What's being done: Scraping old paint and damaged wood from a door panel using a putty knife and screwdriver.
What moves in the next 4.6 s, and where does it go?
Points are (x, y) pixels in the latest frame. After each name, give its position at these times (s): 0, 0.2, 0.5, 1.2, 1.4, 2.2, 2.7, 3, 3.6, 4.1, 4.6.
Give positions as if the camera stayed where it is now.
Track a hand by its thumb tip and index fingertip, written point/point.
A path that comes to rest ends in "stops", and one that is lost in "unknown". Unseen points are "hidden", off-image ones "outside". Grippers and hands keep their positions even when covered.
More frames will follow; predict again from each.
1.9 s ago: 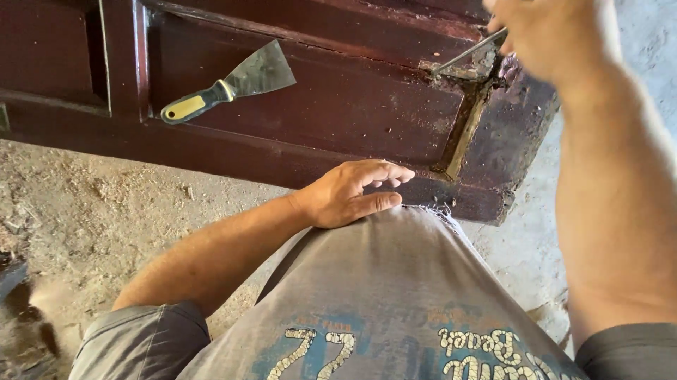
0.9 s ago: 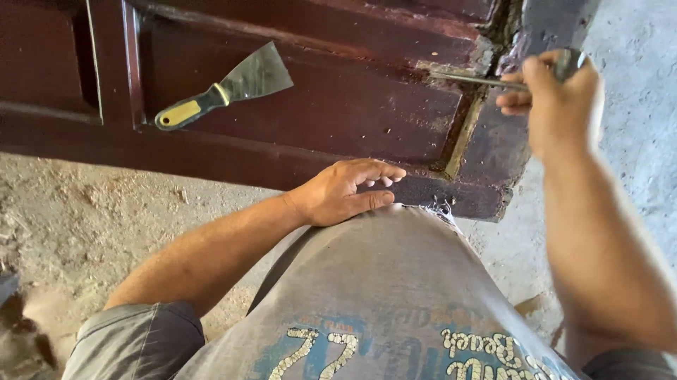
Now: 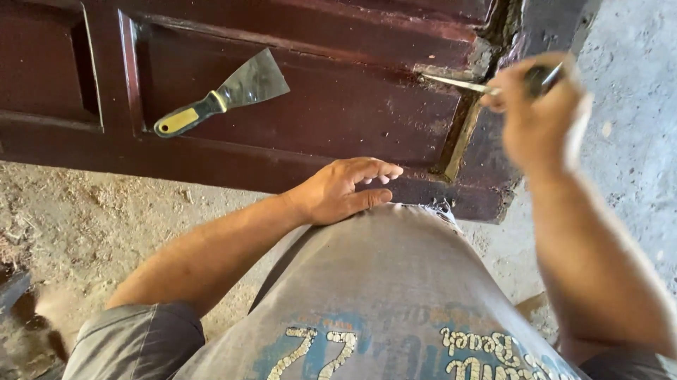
putty knife with yellow and black handle: (223, 98) (223, 98) (223, 98) (232, 99) (225, 99) (260, 123) (282, 120) (312, 102) (351, 96) (362, 98) (363, 94)
long screwdriver with metal socket handle: (484, 89) (491, 78) (482, 105) (523, 161) (520, 156) (521, 157) (519, 158) (523, 159) stops
left hand: (388, 194)/(400, 174) (388, 193)/(399, 173) (376, 182)/(384, 153) (208, 126)/(198, 98) (206, 122)/(197, 103) (232, 145)/(237, 116) (253, 137)/(260, 108) (280, 119)/(289, 91) (324, 105)/(334, 83) (339, 108)/(347, 84) (342, 104)/(345, 80)
right hand: (505, 71)/(511, 74) (520, 54)/(524, 57) (512, 96)/(509, 100) (538, 171)/(539, 181) (540, 166)/(535, 174) (550, 171)/(560, 162) stops

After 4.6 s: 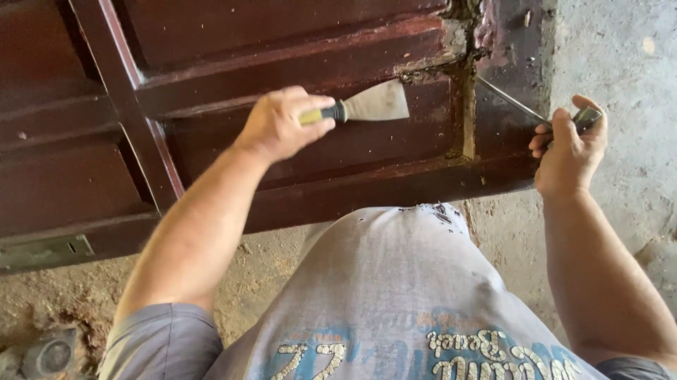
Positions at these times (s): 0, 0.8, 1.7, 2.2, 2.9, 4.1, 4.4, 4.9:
putty knife with yellow and black handle: (349, 110) (395, 115) (357, 124) (367, 128) (412, 136) (476, 129) (487, 132) (502, 130)
long screwdriver with metal socket handle: (536, 116) (534, 115) (524, 119) (487, 111) (548, 123) (610, 141) (615, 143) (628, 141)
left hand: (332, 125)/(330, 103) (378, 131)/(378, 107) (340, 144)/(337, 119) (347, 144)/(345, 128) (398, 170)/(394, 141) (484, 152)/(475, 150) (501, 158)/(490, 155) (515, 171)/(491, 154)
right hand: (562, 113)/(574, 102) (560, 115)/(570, 102) (550, 119)/(565, 108) (501, 117)/(504, 107) (559, 136)/(561, 129) (625, 153)/(619, 145) (630, 154)/(623, 146) (647, 153)/(639, 147)

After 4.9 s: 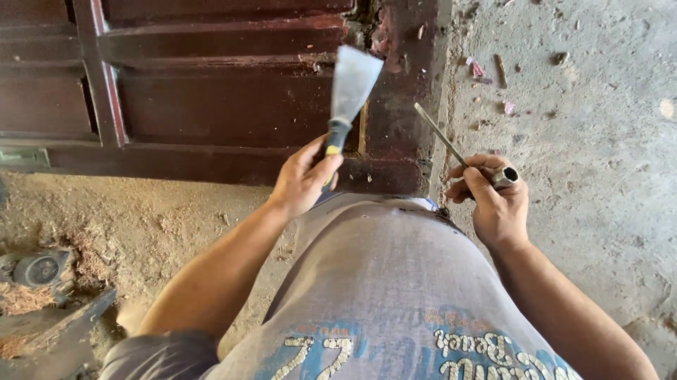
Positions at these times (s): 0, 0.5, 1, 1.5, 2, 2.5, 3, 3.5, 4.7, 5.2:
putty knife with yellow and black handle: (341, 120) (331, 121) (332, 116) (340, 116) (323, 119) (331, 125) (298, 131) (339, 129) (315, 124) (320, 120)
long screwdriver with metal socket handle: (458, 156) (456, 155) (454, 159) (451, 160) (446, 158) (449, 158) (439, 159) (432, 161) (417, 154) (413, 152)
left hand: (340, 157)/(340, 143) (334, 143)/(341, 149) (333, 137)/(341, 139) (339, 158)/(343, 145) (334, 148)/(332, 148) (330, 166)/(326, 151) (303, 157)/(312, 159) (331, 170)/(334, 159) (313, 148)/(323, 155) (321, 147)/(330, 156)
right hand: (469, 170)/(469, 165) (466, 169)/(466, 164) (466, 172)/(464, 165) (461, 173)/(461, 168) (457, 172)/(456, 167) (462, 171)/(460, 168) (450, 173)/(449, 170) (443, 176)/(443, 172) (429, 171)/(428, 168) (423, 169)/(423, 165)

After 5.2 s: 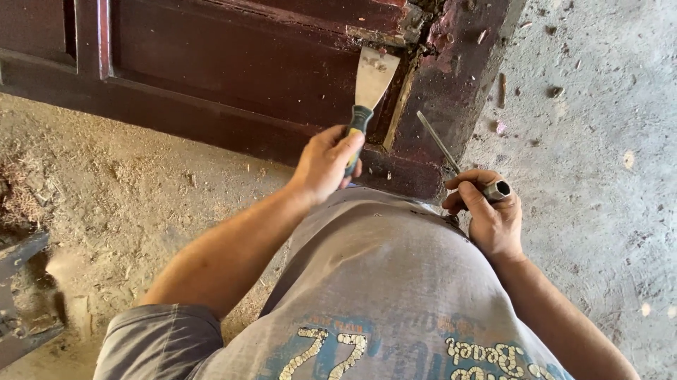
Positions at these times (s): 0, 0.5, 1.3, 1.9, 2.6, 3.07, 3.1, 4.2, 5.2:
putty knife with yellow and black handle: (364, 108) (371, 108) (350, 105) (371, 117) (347, 105) (342, 121) (342, 122) (270, 52) (232, 39)
long screwdriver with metal socket handle: (454, 164) (452, 166) (457, 169) (459, 166) (456, 163) (451, 168) (449, 168) (398, 140) (414, 125)
left hand: (360, 137)/(363, 149) (370, 139)/(375, 146) (343, 129)/(350, 137) (359, 149)/(354, 167) (340, 132)/(343, 143) (330, 151)/(332, 160) (329, 153)/(331, 160) (247, 69)/(248, 60) (197, 52)/(223, 56)
right hand: (463, 183)/(460, 178) (461, 187)/(460, 182) (466, 190)/(463, 187) (466, 186)/(461, 185) (463, 184)/(461, 181) (445, 189)/(442, 193) (443, 189)/(440, 193) (384, 161)/(385, 166) (395, 148)/(396, 146)

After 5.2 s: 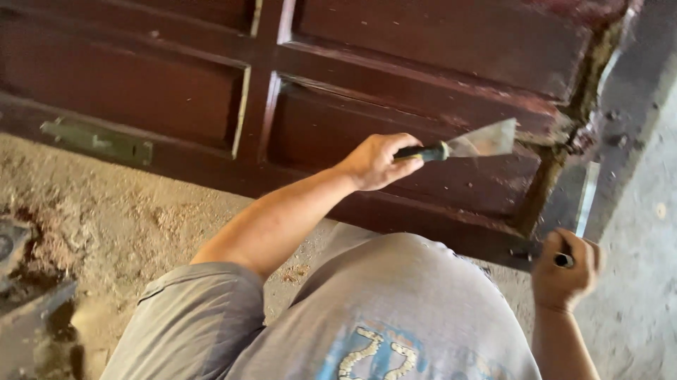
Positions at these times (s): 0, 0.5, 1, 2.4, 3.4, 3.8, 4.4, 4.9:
long screwdriver with metal socket handle: (583, 216) (597, 200) (601, 197) (599, 201) (601, 204) (601, 202) (604, 202) (607, 204)
left hand: (421, 162)/(419, 157) (421, 162)/(419, 156) (424, 162)/(422, 154) (416, 170)/(415, 163) (417, 172)/(418, 164) (418, 170)/(417, 163) (427, 165)/(427, 153) (433, 163)/(432, 153)
right hand: (560, 235)/(557, 232) (558, 218)/(571, 216) (561, 217)/(573, 215) (558, 221)/(573, 218) (558, 220)/(574, 221) (557, 221)/(571, 217) (557, 218)/(577, 218) (561, 218)/(584, 217)

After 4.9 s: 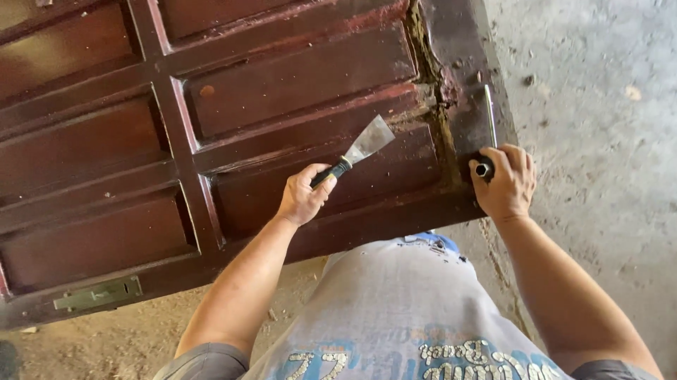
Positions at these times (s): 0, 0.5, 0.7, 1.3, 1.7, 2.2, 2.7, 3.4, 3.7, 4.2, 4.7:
putty knife with yellow and black handle: (349, 159) (349, 159) (350, 159) (350, 160) (352, 160) (370, 174) stops
left hand: (335, 180)/(333, 173) (336, 178)/(335, 170) (336, 178)/(335, 170) (337, 178)/(335, 171) (338, 180)/(335, 171) (347, 197)/(342, 181) (342, 202)/(335, 189) (288, 190)/(281, 178) (190, 160)/(166, 152) (193, 156)/(169, 148) (194, 153)/(170, 146)
right hand: (471, 163)/(484, 153) (475, 164)/(485, 154) (476, 164)/(486, 154) (476, 161)/(485, 155) (476, 163)/(483, 157) (477, 162)/(479, 153) (470, 168)/(482, 160) (476, 169)/(486, 159) (475, 170)/(488, 160) (464, 177)/(484, 151) (465, 173)/(482, 148)

